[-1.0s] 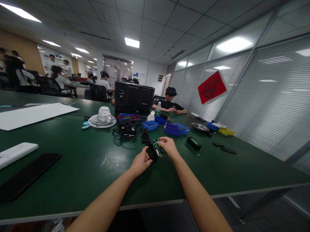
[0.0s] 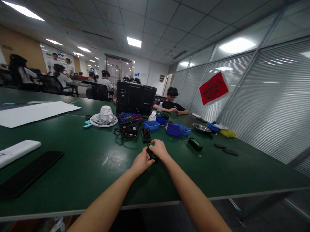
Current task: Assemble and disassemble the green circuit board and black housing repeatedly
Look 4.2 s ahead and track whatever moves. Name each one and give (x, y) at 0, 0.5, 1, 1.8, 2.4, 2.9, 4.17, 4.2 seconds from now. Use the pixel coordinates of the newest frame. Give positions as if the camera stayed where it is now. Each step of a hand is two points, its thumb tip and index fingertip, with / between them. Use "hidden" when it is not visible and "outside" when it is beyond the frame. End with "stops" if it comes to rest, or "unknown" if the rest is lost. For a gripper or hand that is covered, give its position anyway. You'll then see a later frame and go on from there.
green circuit board: (151, 150) (154, 151) (144, 151) (108, 145) (90, 143) (104, 145) (146, 153) (146, 153)
black housing: (152, 155) (153, 154) (144, 152) (108, 146) (90, 144) (105, 146) (144, 153) (144, 153)
left hand: (153, 161)/(148, 148) (152, 161)/(149, 148) (148, 157)/(143, 145) (109, 151)/(102, 142) (93, 145)/(77, 139) (107, 150)/(99, 139) (137, 168)/(143, 160) (137, 168)/(143, 160)
right hand: (151, 146)/(151, 143) (158, 147)/(156, 147) (150, 149)/(147, 153) (148, 153)/(147, 155) (148, 153)/(148, 154) (153, 149)/(151, 151) (144, 158)/(143, 150) (145, 157)/(143, 150)

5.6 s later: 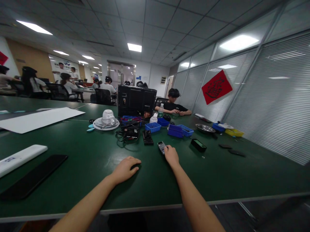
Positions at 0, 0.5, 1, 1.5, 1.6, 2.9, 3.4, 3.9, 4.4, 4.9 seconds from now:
green circuit board: (162, 148) (165, 148) (166, 149) (166, 150) (166, 150) (161, 151) (163, 150) (154, 141) (152, 144) (153, 146)
black housing: (162, 148) (164, 148) (161, 143) (152, 146) (151, 146) (152, 150) stops
right hand: (166, 147)/(166, 147) (164, 149)/(170, 150) (164, 148)/(163, 141) (151, 159)/(146, 155) (151, 156)/(147, 152) (161, 149)/(164, 148) (163, 151)/(165, 147) (153, 143)/(155, 140) (152, 146)/(154, 143) (152, 146)/(154, 145)

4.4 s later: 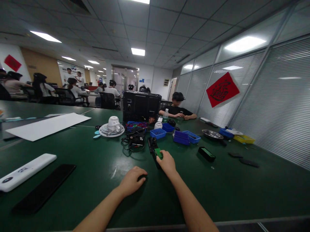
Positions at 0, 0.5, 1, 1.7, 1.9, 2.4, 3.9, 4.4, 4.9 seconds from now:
green circuit board: (158, 153) (159, 155) (159, 156) (151, 162) (142, 161) (118, 163) (137, 167) (146, 167) (165, 162)
black housing: (157, 159) (158, 158) (158, 158) (151, 165) (141, 163) (118, 164) (137, 168) (145, 168) (163, 162)
left hand: (144, 179)/(148, 175) (145, 180)/(149, 177) (145, 180)/(149, 177) (152, 176)/(147, 159) (145, 170)/(143, 158) (116, 171)/(116, 159) (140, 179)/(133, 165) (141, 181)/(141, 170) (141, 182)/(141, 170)
right hand: (158, 156)/(160, 152) (158, 156)/(160, 154) (159, 158)/(163, 153) (153, 162)/(153, 159) (147, 168)/(145, 164) (148, 169)/(146, 169) (150, 166)/(148, 166) (146, 172)/(146, 161) (165, 159)/(168, 158)

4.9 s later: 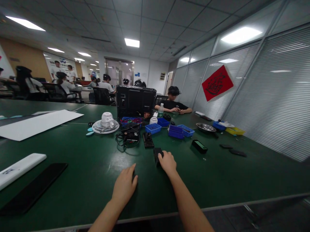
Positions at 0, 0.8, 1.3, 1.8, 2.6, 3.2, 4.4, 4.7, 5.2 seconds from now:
green circuit board: (159, 156) (166, 153) (168, 155) (168, 155) (167, 154) (160, 158) (147, 153) (148, 153) (147, 155)
black housing: (158, 156) (166, 152) (170, 146) (149, 157) (147, 160) stops
left hand: (135, 176)/(135, 165) (135, 176)/(136, 166) (135, 176)/(136, 167) (148, 170)/(146, 156) (147, 169)/(148, 157) (146, 169)/(147, 155) (149, 168)/(142, 151) stops
right hand: (160, 153)/(163, 152) (165, 151)/(170, 149) (171, 149)/(175, 144) (153, 154)/(151, 155) (166, 156)/(171, 156) (163, 155)/(164, 158) (148, 155)/(150, 150) (149, 156)/(150, 151) (147, 159)/(149, 154)

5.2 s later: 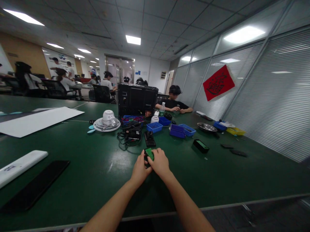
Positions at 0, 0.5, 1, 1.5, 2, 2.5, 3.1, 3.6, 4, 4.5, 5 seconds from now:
green circuit board: (150, 154) (149, 158) (135, 157) (89, 156) (94, 157) (133, 161) (146, 158) (157, 154) (169, 152) (171, 153) (174, 153)
black housing: (148, 158) (148, 159) (135, 159) (90, 156) (95, 157) (133, 162) (145, 158) (155, 155) (166, 152) (169, 153) (172, 153)
left hand: (151, 167)/(144, 150) (151, 167)/(144, 151) (134, 166)/(133, 154) (92, 161)/(84, 153) (96, 162)/(86, 155) (135, 171)/(130, 159) (133, 159)/(136, 151) (134, 158)/(137, 152) (135, 158)/(137, 152) stops
right hand: (150, 158)/(151, 153) (153, 155)/(151, 158) (145, 161)/(143, 165) (144, 164)/(142, 165) (144, 164)/(142, 165) (146, 162)/(144, 163) (142, 165)/(150, 153) (155, 159)/(160, 157) (166, 155)/(172, 151) (168, 155)/(173, 150) (176, 151)/(176, 155)

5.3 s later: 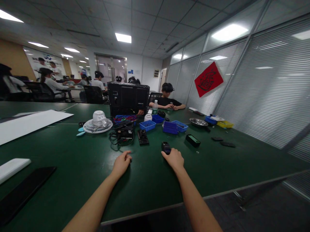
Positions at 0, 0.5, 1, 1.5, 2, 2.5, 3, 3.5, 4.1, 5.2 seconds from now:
green circuit board: (166, 149) (165, 151) (165, 151) (165, 151) (159, 152) (159, 151) (162, 151) (150, 144) (148, 146) (149, 151)
black housing: (166, 148) (168, 141) (152, 150) (151, 152) stops
right hand: (163, 151)/(170, 152) (167, 146)/(172, 141) (155, 157)/(148, 152) (170, 147)/(171, 148) (159, 154)/(162, 150) (161, 154)/(162, 149) (163, 151)/(167, 152) (151, 145)/(156, 146) (149, 147)/(155, 146) (154, 147)/(154, 149)

